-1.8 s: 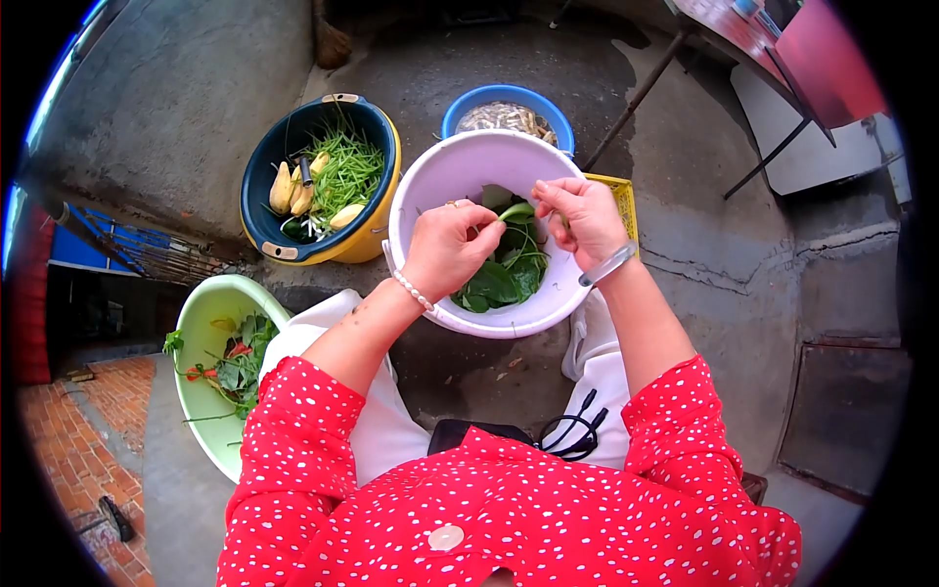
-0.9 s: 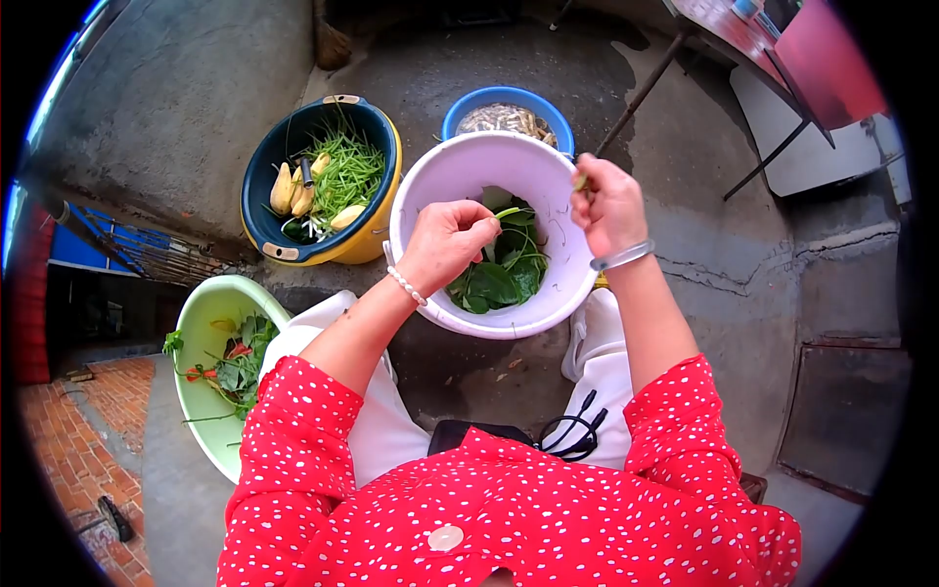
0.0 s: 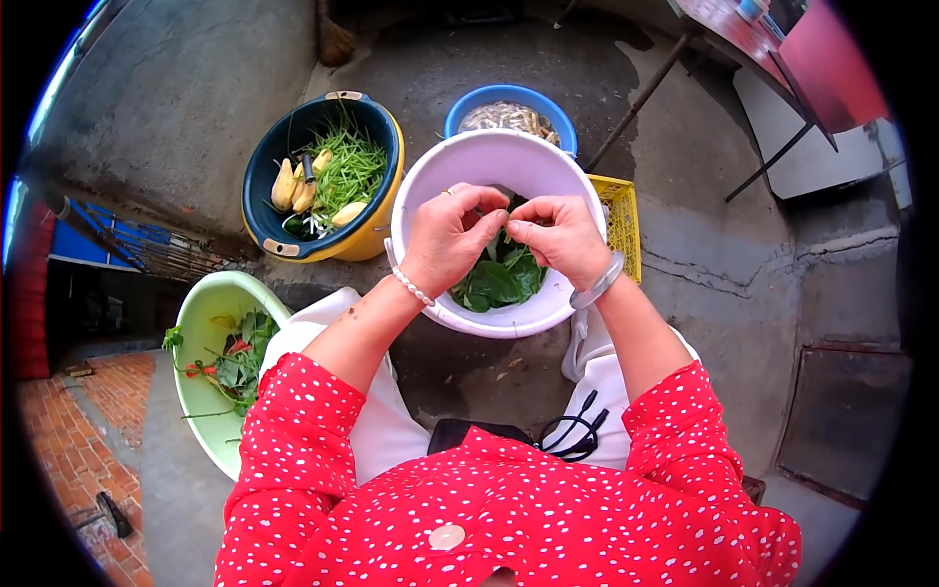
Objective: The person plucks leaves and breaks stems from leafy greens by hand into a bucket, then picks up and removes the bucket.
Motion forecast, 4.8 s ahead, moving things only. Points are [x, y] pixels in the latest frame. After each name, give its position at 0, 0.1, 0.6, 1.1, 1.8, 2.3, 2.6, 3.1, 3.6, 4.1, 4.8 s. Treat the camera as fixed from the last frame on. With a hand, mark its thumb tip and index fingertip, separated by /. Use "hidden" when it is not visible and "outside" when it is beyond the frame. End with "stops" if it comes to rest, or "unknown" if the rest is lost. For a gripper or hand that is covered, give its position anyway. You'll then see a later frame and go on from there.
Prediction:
short green stem: [508, 219] [506, 218] [523, 213] [570, 212] [540, 233] hidden hidden hidden hidden hidden hidden
long green stalk with a broad leaf: hidden hidden hidden hidden hidden hidden hidden hidden [505, 224] [508, 200] [503, 220]
left hand: [500, 219]/[500, 201] [497, 218]/[497, 208] [503, 224]/[501, 224] [500, 253]/[494, 245] [487, 285]/[477, 275] [480, 299]/[468, 288] [450, 247]/[446, 240] [448, 208]/[440, 210] [439, 217]/[443, 213] [493, 224]/[491, 220] [424, 151]/[417, 143]
right hand: [510, 226]/[509, 229] [510, 225]/[508, 228] [530, 197]/[530, 203] [570, 183]/[561, 182] [527, 209]/[519, 207] [355, 95]/[362, 96] [484, 201]/[479, 206] [512, 290]/[502, 281] [509, 220]/[501, 205] [528, 162]/[521, 152] [543, 237]/[542, 228]

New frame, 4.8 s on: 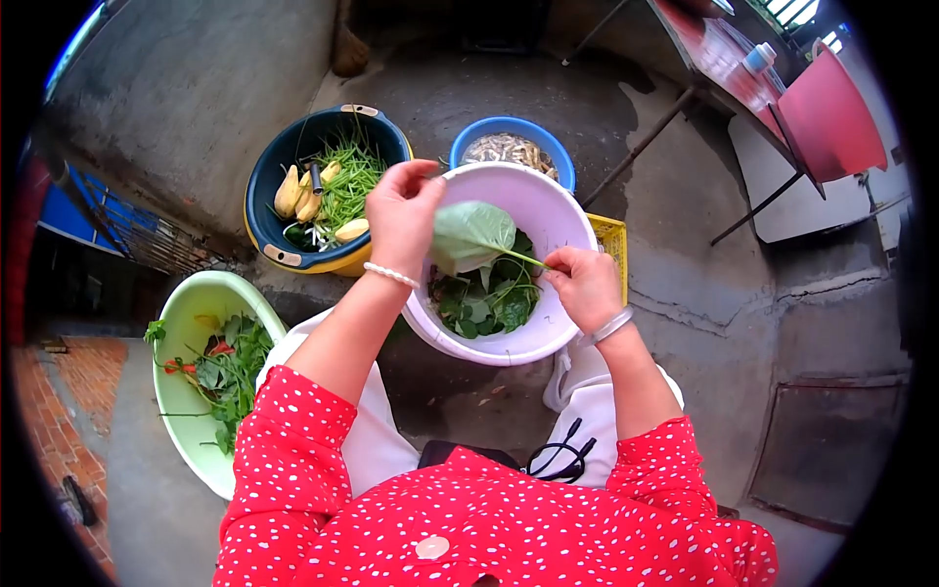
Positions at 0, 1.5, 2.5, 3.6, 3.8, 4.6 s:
long green stalk with a broad leaf: [516, 255] [553, 257] [598, 239] [529, 276] [550, 261] [624, 231]
left hand: [451, 181]/[444, 172] [514, 268]/[514, 266] [515, 306]/[518, 305] [516, 255]/[518, 257] [509, 265]/[511, 266] [501, 300]/[489, 298]
right hand: [550, 273]/[549, 265] [556, 238]/[556, 233] [616, 207]/[611, 204] [531, 264]/[531, 259] [562, 239]/[557, 238] [648, 201]/[641, 204]

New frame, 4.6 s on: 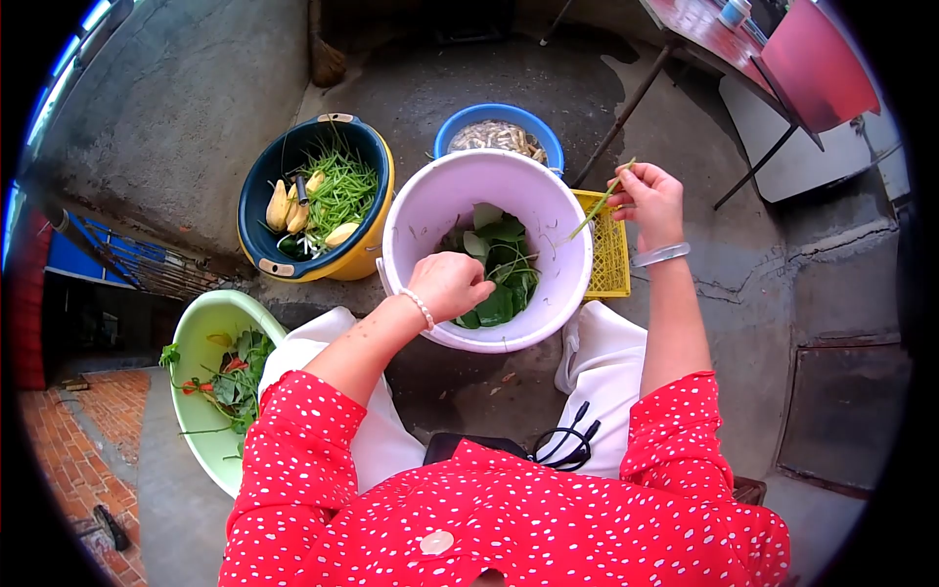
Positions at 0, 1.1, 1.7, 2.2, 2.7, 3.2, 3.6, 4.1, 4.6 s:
long green stalk with a broad leaf: [602, 201] [525, 271] [564, 244] [535, 223] [508, 240] [508, 234] [500, 222] [504, 240] [533, 218]
left hand: [483, 286]/[473, 286] [467, 233]/[467, 230] [439, 196]/[443, 206] [505, 262]/[502, 258] [481, 268]/[477, 266] [490, 262]/[487, 258] [490, 252]/[485, 253] [492, 231]/[481, 212] [483, 233]/[483, 235]
right hand: [623, 166]/[617, 171] [522, 258]/[516, 257] [562, 226]/[559, 224] [544, 204]/[541, 201] [542, 225]/[533, 216] [532, 219]/[530, 216] [599, 179]/[593, 172] [506, 231]/[506, 231] [543, 197]/[542, 204]

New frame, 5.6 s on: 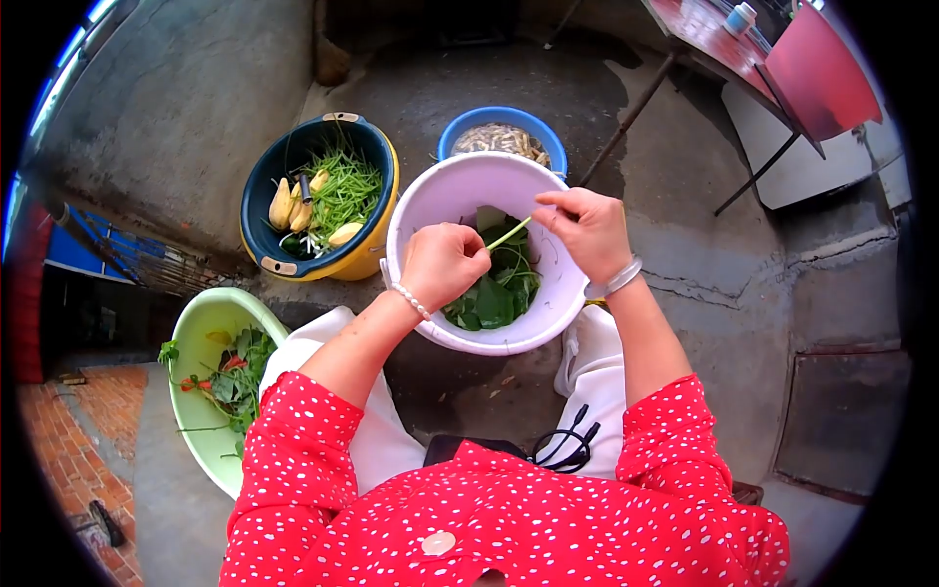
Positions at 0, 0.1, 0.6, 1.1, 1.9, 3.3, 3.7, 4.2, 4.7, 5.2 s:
long green stalk with a broad leaf: [508, 235] [509, 244] [508, 231] [495, 216] [511, 227] [524, 252] hidden hidden hidden hidden
left hand: [483, 252]/[479, 250] [485, 254]/[479, 251] [496, 245]/[495, 248] [490, 229]/[485, 230] [490, 232]/[492, 234] [468, 286]/[464, 289] [457, 304]/[460, 303] [463, 285]/[449, 285] [444, 266]/[424, 260] [447, 268]/[446, 261]
right hand: [539, 210]/[540, 197] [526, 236]/[526, 228] [520, 230]/[521, 230] [545, 208]/[539, 209] [516, 226]/[514, 226] [503, 237]/[496, 238] [352, 138]/[354, 134] [535, 259]/[522, 259] [504, 262]/[510, 258] [478, 223]/[478, 219]

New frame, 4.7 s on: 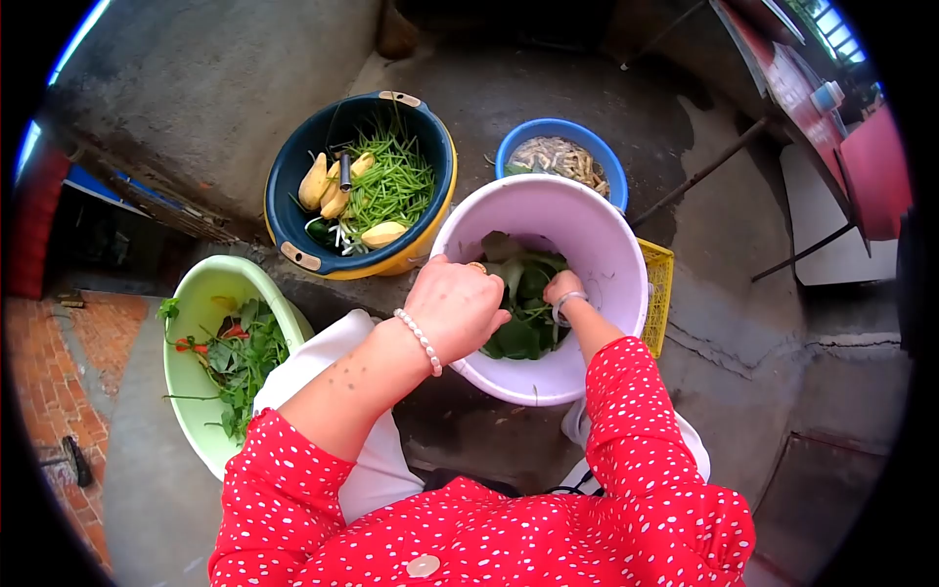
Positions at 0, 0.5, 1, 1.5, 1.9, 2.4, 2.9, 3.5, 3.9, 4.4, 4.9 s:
branching leafy vine: hidden [536, 255] [587, 323] [613, 318] [628, 292] [613, 293] [600, 306] [575, 378] [575, 378] [575, 378] hidden
small leafy sprig: hidden hidden [547, 280] [521, 168] [532, 252] hidden hidden hidden hidden hidden hidden
thin green leaf stalk: hidden hidden hidden hidden hidden [558, 280] [521, 254] [575, 292] [569, 313] [560, 321] [622, 310]
left hand: [500, 316]/[479, 304] [501, 316]/[501, 307] [507, 295]/[514, 288] [480, 242]/[486, 233] [525, 319]/[517, 314] [568, 306]/[565, 307] [529, 255]/[529, 258] [572, 319]/[584, 315] [551, 311]/[557, 305] [554, 324]/[554, 319] [559, 341]/[560, 333]
right hand: [544, 294]/[551, 290] [539, 263]/[541, 258] [587, 320]/[600, 265] [610, 333]/[611, 284] [600, 316]/[605, 288] [568, 321]/[575, 308] [574, 324]/[575, 311] [574, 311]/[569, 300] [580, 320]/[578, 311] [572, 330]/[569, 325] [658, 268]/[655, 264]

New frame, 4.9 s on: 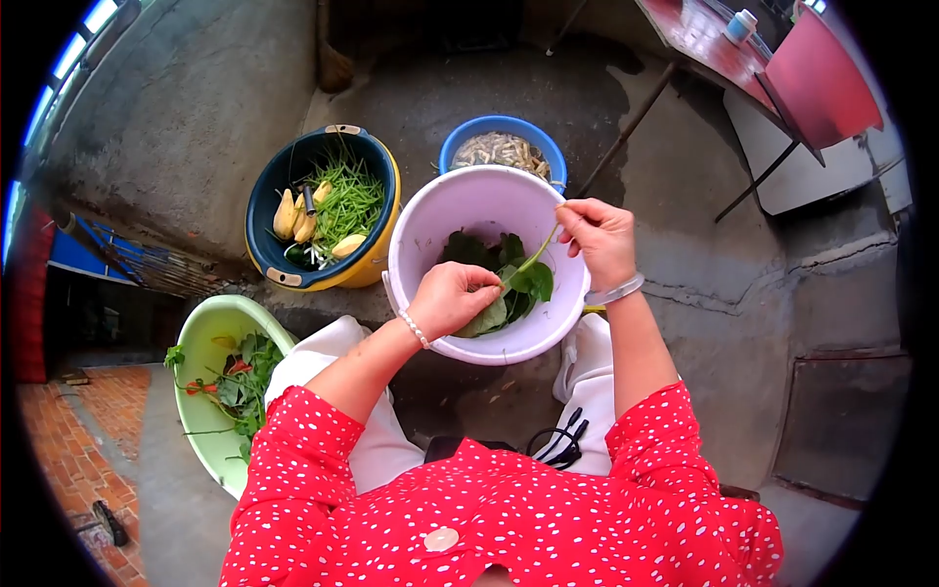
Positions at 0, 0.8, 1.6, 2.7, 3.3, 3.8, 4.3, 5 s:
thin green leaf stalk: [538, 252] [505, 250] [518, 252] [509, 256] [501, 256] [495, 263] [498, 261] hidden
left hand: [495, 291]/[497, 287] [493, 259]/[495, 261] [487, 277]/[487, 281] [490, 274]/[487, 270] [492, 273]/[494, 273] [488, 273]/[491, 257] [490, 262]/[485, 262] [455, 297]/[460, 289]
right hand: [560, 211]/[557, 209] [525, 250]/[518, 241] [546, 224]/[544, 218] [535, 253]/[531, 231] [594, 195]/[587, 194] [504, 256]/[501, 255] [506, 261]/[505, 261] [631, 184]/[616, 183]

